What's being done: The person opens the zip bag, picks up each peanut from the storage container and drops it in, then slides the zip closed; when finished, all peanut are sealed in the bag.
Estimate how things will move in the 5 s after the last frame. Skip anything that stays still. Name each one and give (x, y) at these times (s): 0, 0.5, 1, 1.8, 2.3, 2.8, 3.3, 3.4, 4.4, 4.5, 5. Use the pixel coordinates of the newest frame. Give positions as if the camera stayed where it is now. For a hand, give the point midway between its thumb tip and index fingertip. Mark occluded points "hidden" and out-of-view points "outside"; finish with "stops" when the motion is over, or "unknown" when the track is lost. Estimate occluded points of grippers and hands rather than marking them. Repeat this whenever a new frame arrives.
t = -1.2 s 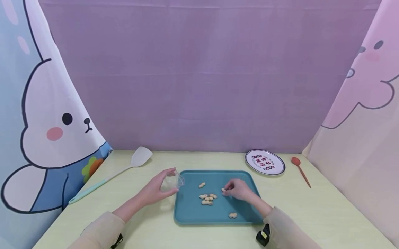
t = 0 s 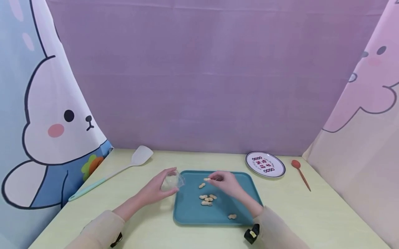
peanut in shell: (208, 180) (185, 178) hidden hidden hidden hidden hidden hidden hidden hidden hidden
peanut in shell: (233, 216) (233, 216) (233, 216) (233, 216) (233, 216) (233, 216) (232, 217) (232, 217) (208, 180) (205, 178) (187, 176)
right hand: (206, 181) (185, 178) (181, 180) (210, 186) (227, 203) (231, 214) (233, 218) (233, 218) (207, 181) (203, 179) (185, 175)

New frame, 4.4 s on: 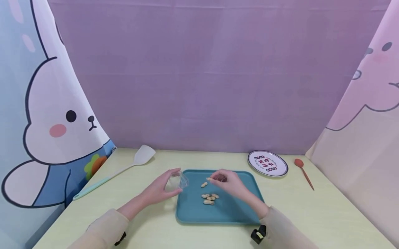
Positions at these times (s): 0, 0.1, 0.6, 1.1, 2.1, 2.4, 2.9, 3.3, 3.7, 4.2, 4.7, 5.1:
peanut in shell: (210, 179) (206, 177) (189, 175) (180, 177) hidden hidden hidden hidden hidden hidden hidden hidden
peanut in shell: (216, 196) (216, 196) (216, 196) (216, 196) (216, 196) (216, 196) (216, 196) (215, 195) (217, 191) (209, 181) (189, 178) hidden
right hand: (209, 181) (205, 178) (187, 175) (179, 177) (196, 180) (208, 186) (213, 193) (214, 196) (216, 193) (207, 182) (187, 179) (179, 180)

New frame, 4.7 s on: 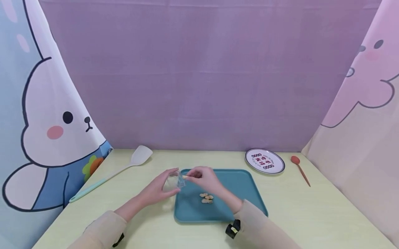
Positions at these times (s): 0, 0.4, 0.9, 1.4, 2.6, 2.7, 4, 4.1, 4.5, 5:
long peanut in shell: (207, 201) (207, 201) (207, 201) (207, 201) (207, 201) (207, 201) (196, 180) (191, 179) (180, 178) hidden
right hand: (184, 178) (177, 180) (183, 180) (198, 185) (207, 204) (208, 205) (197, 183) (193, 181) (181, 181) (181, 181)

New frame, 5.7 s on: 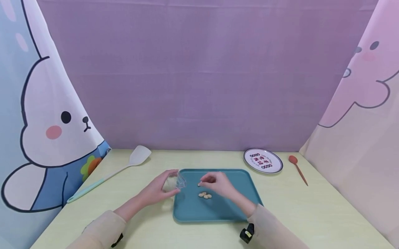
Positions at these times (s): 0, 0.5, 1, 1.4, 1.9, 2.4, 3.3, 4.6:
peanut in shell: (208, 196) (208, 196) (208, 196) (207, 196) (209, 195) (203, 182) (178, 179) hidden
right hand: (199, 184) (206, 191) (206, 196) (206, 197) (208, 196) (201, 185) (177, 180) (198, 186)

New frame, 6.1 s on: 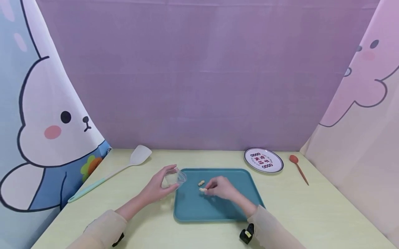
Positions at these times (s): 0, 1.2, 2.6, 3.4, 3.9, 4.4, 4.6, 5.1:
peanut in shell: (204, 190) (180, 174) hidden hidden hidden hidden hidden hidden
peanut in shell: (201, 183) (201, 183) (201, 183) (202, 183) (202, 181) (201, 169) (202, 167) (186, 171)
right hand: (204, 192) (180, 175) (196, 170) (200, 181) (202, 182) (200, 170) (197, 168) (185, 171)

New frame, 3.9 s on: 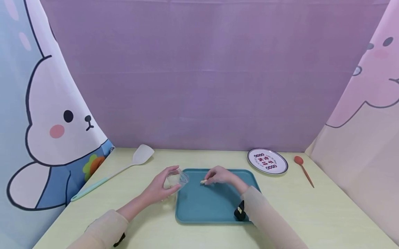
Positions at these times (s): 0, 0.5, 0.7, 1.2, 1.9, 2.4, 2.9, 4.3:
clear plastic zip bag: (175, 183) (174, 183) (175, 183) (175, 183) (174, 183) (175, 183) (174, 183) (191, 177)
peanut in shell: (204, 182) (203, 170) (204, 168) (188, 171) hidden hidden hidden hidden
left hand: (178, 176) (178, 177) (178, 177) (178, 177) (179, 177) (178, 177) (177, 175) (175, 163)
right hand: (204, 182) (202, 171) (199, 168) (186, 171) (181, 175) (187, 180) (182, 184) (197, 157)

